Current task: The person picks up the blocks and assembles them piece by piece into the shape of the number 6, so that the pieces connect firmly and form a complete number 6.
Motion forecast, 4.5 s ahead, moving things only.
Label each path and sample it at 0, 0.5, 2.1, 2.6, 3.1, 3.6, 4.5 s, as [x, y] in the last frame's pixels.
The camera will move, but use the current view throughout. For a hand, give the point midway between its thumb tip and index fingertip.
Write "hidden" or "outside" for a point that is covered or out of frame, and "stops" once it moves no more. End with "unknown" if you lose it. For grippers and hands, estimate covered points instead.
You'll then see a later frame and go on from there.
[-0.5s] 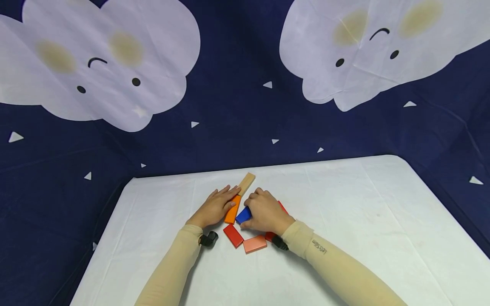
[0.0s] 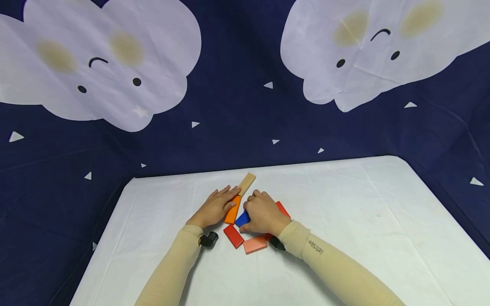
right hand: [243, 221] [245, 213] [264, 203] [263, 201] [261, 203] [262, 208] [271, 197]

